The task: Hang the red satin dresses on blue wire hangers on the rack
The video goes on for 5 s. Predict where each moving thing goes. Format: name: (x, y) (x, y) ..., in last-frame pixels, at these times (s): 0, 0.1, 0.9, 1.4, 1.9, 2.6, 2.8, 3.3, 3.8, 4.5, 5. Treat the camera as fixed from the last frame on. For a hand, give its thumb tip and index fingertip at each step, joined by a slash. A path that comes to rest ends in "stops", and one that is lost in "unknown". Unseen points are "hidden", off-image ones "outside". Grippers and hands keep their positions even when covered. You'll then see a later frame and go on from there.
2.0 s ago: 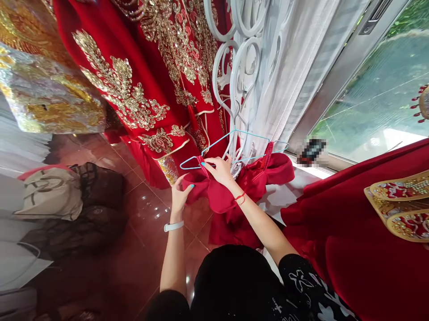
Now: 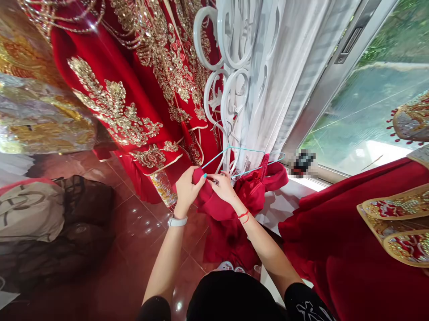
red satin dress: (229, 214) (232, 213) (241, 216) (242, 219) (239, 215) (248, 220) (238, 211) (229, 217) (225, 209) (233, 225) (232, 229)
left hand: (204, 175)/(201, 170) (204, 173)/(201, 170) (203, 170)/(201, 168) (205, 171)/(202, 169) (229, 182)/(221, 171) unknown
right hand: (208, 180)/(200, 179) (222, 182)/(215, 179) (302, 166)/(302, 167) (292, 158)/(288, 163) (273, 167)/(269, 162) (274, 173)/(271, 171) (260, 173)/(266, 163) (264, 167)/(261, 163) (285, 162)/(276, 158) (287, 193)/(283, 195) (273, 189)/(269, 191)

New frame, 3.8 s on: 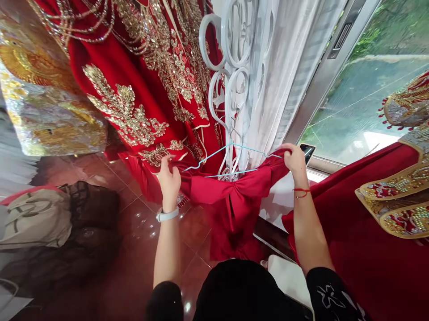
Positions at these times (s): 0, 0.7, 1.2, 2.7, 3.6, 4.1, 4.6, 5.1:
red satin dress: (231, 201) (240, 216) (238, 220) (243, 213) (246, 213) (241, 212) (237, 212) (234, 214)
blue wire hanger: (231, 160) (238, 151) (238, 151) (234, 161) (233, 164) (234, 161) (230, 156) (234, 156)
left hand: (174, 169)/(177, 158) (190, 183)/(194, 181) (191, 198)/(194, 195) (192, 169)/(189, 166) (199, 170)/(200, 170) (207, 171)/(207, 172) (208, 211)/(208, 212) (186, 193)/(182, 191)
right hand: (286, 153)/(276, 150) (289, 183)/(285, 187) (276, 181)/(272, 183) (294, 168)/(297, 167) (306, 161)/(301, 156) (274, 162)/(274, 157) (209, 181)/(202, 173) (207, 179)/(204, 179)

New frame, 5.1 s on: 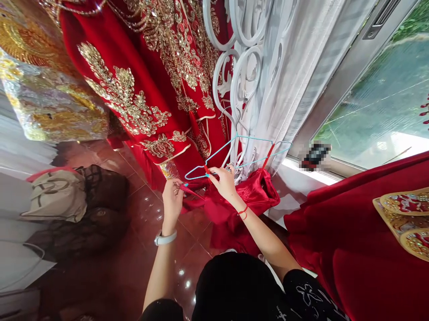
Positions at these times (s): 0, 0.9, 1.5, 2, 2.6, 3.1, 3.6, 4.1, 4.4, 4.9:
red satin dress: (233, 212) (233, 211) (237, 211) (241, 211) (246, 212) (242, 209) (236, 206) (234, 203) (236, 203) (239, 205)
left hand: (185, 186)/(182, 184) (201, 185)/(197, 171) (206, 161)/(208, 163) (206, 163)/(208, 164) (210, 161)/(211, 165) (206, 163)/(209, 165) (195, 187)/(193, 178) (203, 167)/(205, 163) (208, 169)/(207, 156) (256, 172)/(260, 159)
right hand: (208, 174)/(205, 174) (210, 177)/(206, 176) (281, 201)/(279, 198) (298, 180)/(298, 186) (298, 156)/(298, 153) (281, 163)/(278, 153) (203, 167)/(201, 168) (207, 172)/(203, 173) (220, 174)/(213, 169) (283, 177)/(284, 165)

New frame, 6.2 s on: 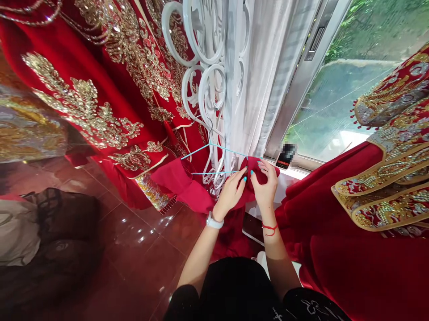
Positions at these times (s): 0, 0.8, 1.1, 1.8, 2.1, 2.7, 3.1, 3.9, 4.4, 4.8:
red satin dress: (228, 210) (216, 208) (218, 210) (221, 218) (222, 223) (225, 217) (221, 219) (220, 216) (217, 212) (225, 212)
blue wire hanger: (213, 160) (206, 159) (208, 161) (207, 160) (207, 160) (207, 160) (204, 161) (218, 164) (215, 160) (216, 161)
left hand: (244, 180)/(250, 171) (178, 169)/(174, 160) (175, 170)/(175, 161) (165, 194)/(169, 189) (166, 197)/(170, 195) (161, 200)/(159, 202) (166, 199)/(148, 197) (168, 176)/(142, 155) (180, 180)/(177, 164) (191, 220)/(188, 218)
right hand: (256, 173)/(260, 159) (250, 162)/(246, 156) (250, 163)/(246, 160) (262, 184)/(259, 185) (264, 185)/(265, 190) (261, 162)/(262, 157) (244, 165)/(243, 167) (255, 157)/(254, 159) (247, 175)/(237, 168) unknown

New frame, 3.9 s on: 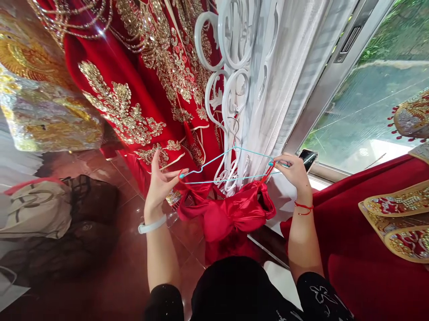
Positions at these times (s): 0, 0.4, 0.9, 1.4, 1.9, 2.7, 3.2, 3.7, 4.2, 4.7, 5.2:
red satin dress: (231, 219) (230, 215) (235, 215) (230, 221) (224, 225) (228, 218) (232, 215) (237, 216) (231, 215) (229, 210) (228, 214)
left hand: (184, 174)/(163, 152) (195, 179)/(193, 163) (202, 219)/(199, 216) (194, 201)/(189, 206) (178, 179)/(177, 176) (203, 178)/(205, 175) (203, 174)/(203, 173) (203, 174)/(204, 174) (205, 173)/(205, 170) (189, 199)/(188, 196) (173, 183)/(171, 186)
right hand: (272, 162)/(270, 164) (264, 181)/(254, 172) unknown

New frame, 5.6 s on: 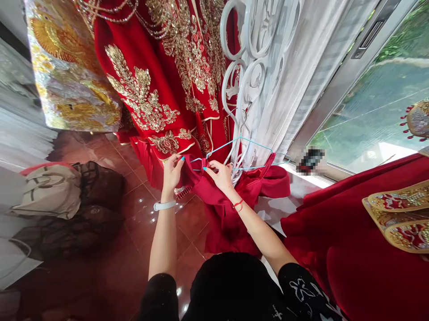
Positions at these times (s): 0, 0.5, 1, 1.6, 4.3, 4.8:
red satin dress: (231, 202) (234, 202) (239, 203) (243, 200) (232, 205) (233, 201)
left hand: (184, 158)/(183, 162) (211, 172)/(210, 157) (223, 164)/(217, 155) (272, 166)/(270, 163) (207, 160)/(202, 149) (202, 158)/(204, 153)
right hand: (204, 168)/(205, 169) (211, 172)/(208, 172) (286, 170)/(290, 162) (302, 157)/(300, 160) unknown

